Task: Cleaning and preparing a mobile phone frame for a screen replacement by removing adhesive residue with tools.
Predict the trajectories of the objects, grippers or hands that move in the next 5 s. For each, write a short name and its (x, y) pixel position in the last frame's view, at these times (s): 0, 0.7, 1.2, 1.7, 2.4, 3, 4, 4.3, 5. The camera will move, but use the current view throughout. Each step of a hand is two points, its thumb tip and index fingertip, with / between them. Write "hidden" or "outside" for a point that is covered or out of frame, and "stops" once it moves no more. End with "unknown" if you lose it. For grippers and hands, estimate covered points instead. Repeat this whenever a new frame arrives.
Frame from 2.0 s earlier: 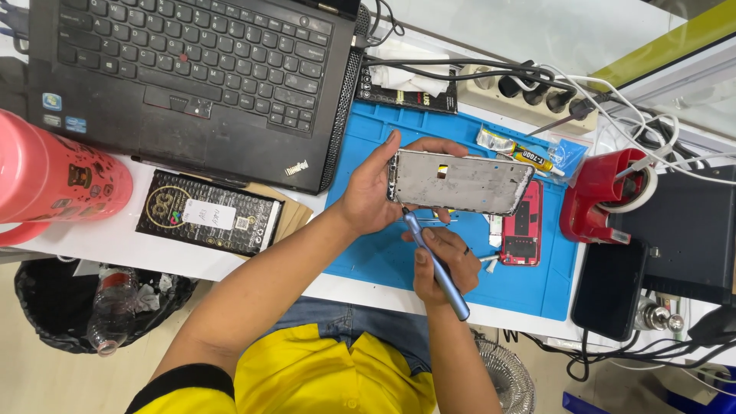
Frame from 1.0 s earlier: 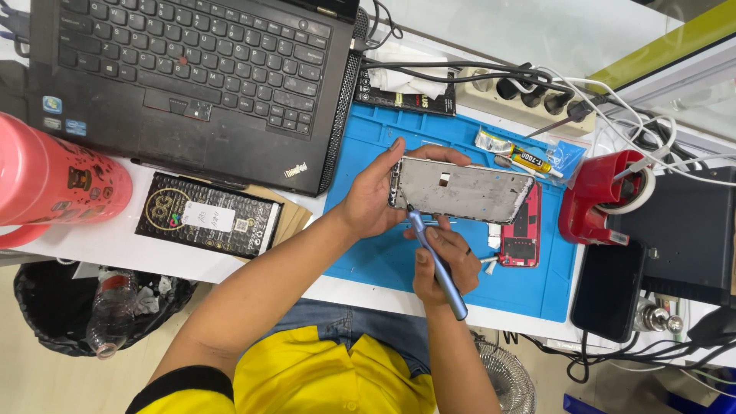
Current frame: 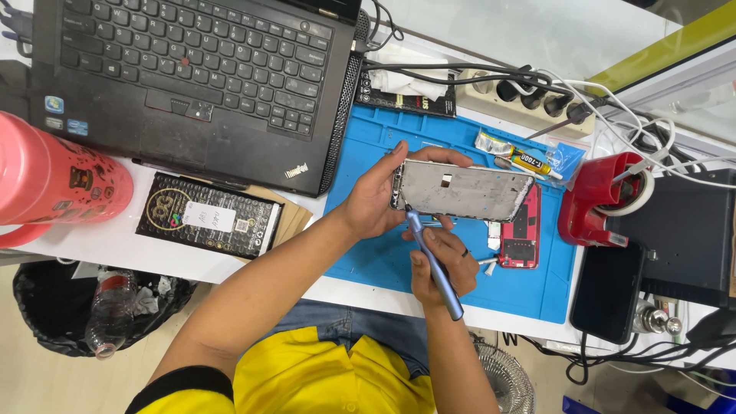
silver phone frame: (463, 191) (463, 187) (454, 176) (456, 177) (457, 180) (458, 182) (462, 194) stops
blue pen-shaped rotary tool: (435, 263) (432, 266) (427, 276) (421, 271) (426, 272) (460, 276) (451, 258) stops
left hand: (398, 143)/(464, 160) (397, 140)/(466, 154) (384, 128)/(454, 137) (387, 130)/(456, 140) (386, 131)/(457, 143) (386, 129)/(461, 145) (403, 141)/(469, 164) stops
right hand: (411, 250)/(421, 231) (417, 256)/(422, 235) (416, 265)/(416, 248) (408, 259)/(409, 242) (415, 263)/(418, 244) (450, 267)/(473, 248) (425, 239)/(431, 222) (422, 238)/(427, 221) (421, 234)/(428, 218)

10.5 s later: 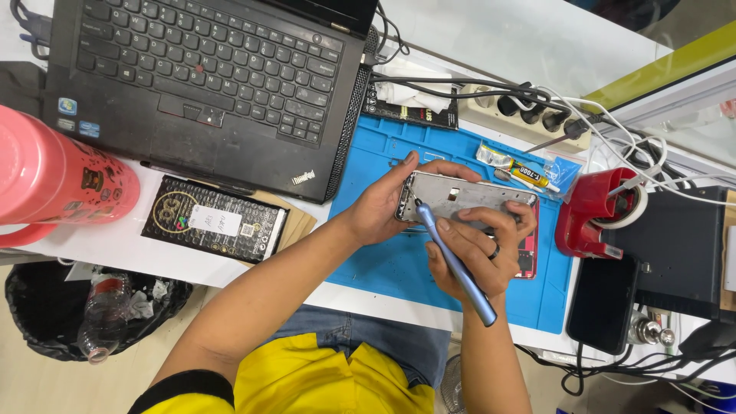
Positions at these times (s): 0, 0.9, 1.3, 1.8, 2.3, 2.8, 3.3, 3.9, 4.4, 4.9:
right hand: (425, 238)/(431, 223) (426, 237)/(432, 222) (427, 237)/(433, 222) (425, 238)/(430, 221) (426, 235)/(432, 221) (423, 244)/(428, 231) stops

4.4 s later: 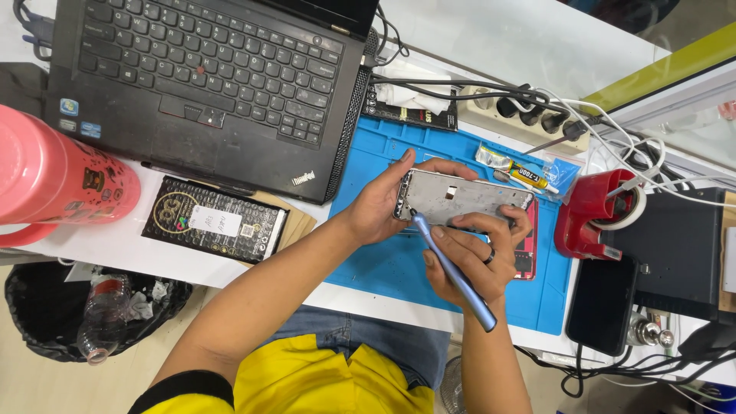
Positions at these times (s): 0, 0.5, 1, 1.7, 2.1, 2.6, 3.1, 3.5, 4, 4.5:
silver phone frame: (463, 202) (464, 202) (464, 203) (464, 203) (464, 203) (458, 193) (451, 186) (462, 201) (492, 194) (497, 201)
blue pen-shaped rotary tool: (452, 270) (452, 270) (452, 268) (452, 267) (460, 276) (428, 283) (459, 290) (533, 247) (546, 268) (546, 277)
left hand: (408, 147)/(470, 169) (410, 147)/(470, 168) (408, 148)/(472, 170) (409, 150)/(470, 171) (412, 145)/(473, 167) (399, 141)/(463, 157) (388, 133)/(456, 147) (409, 149)/(475, 167) (411, 197)/(478, 162) (419, 210)/(472, 181)
right hand: (421, 248)/(424, 232) (420, 247)/(424, 232) (423, 243)/(426, 227) (421, 242)/(425, 227) (432, 253)/(437, 235) (405, 265)/(411, 248) (442, 279)/(454, 254) (503, 221)/(524, 205) (532, 228)/(560, 220) (536, 229)/(567, 224)

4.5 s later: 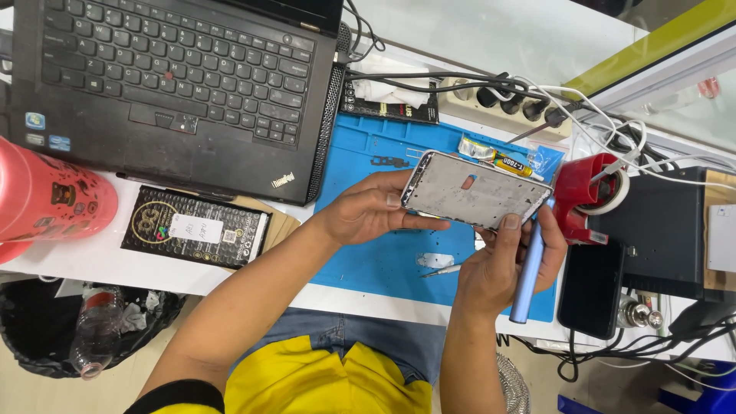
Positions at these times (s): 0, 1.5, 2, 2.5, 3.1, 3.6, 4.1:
silver phone frame: (476, 192) (389, 169) (377, 158) (377, 155) (381, 161) stops
blue pen-shaped rotary tool: (530, 266) (457, 251) (549, 260) (535, 280) (443, 292) (434, 291) (430, 291)
left hand: (398, 206)/(450, 174) (325, 133)/(416, 122) (309, 124)/(403, 112) (309, 118)/(400, 104) (334, 114)/(419, 113) stops
right hand: (517, 219)/(548, 211) (435, 228)/(463, 211) (580, 285)/(565, 235) (557, 273)/(549, 249) (435, 283)/(443, 265) (423, 277)/(430, 267) (419, 279)/(426, 266)

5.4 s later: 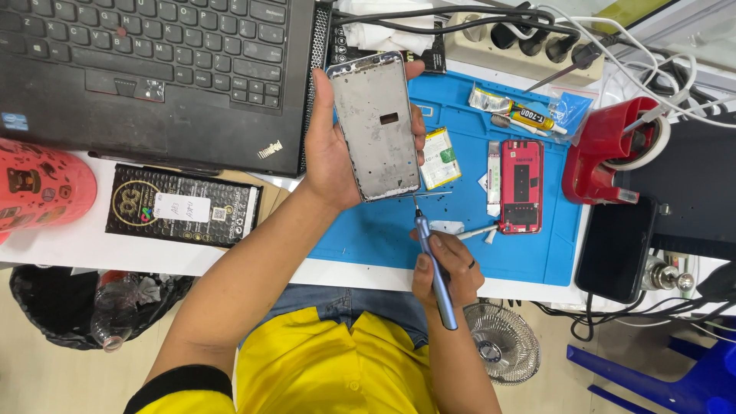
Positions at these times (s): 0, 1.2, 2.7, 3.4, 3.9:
right hand: (425, 259)/(433, 243) (417, 262)/(425, 246) (413, 267)/(422, 249) stops

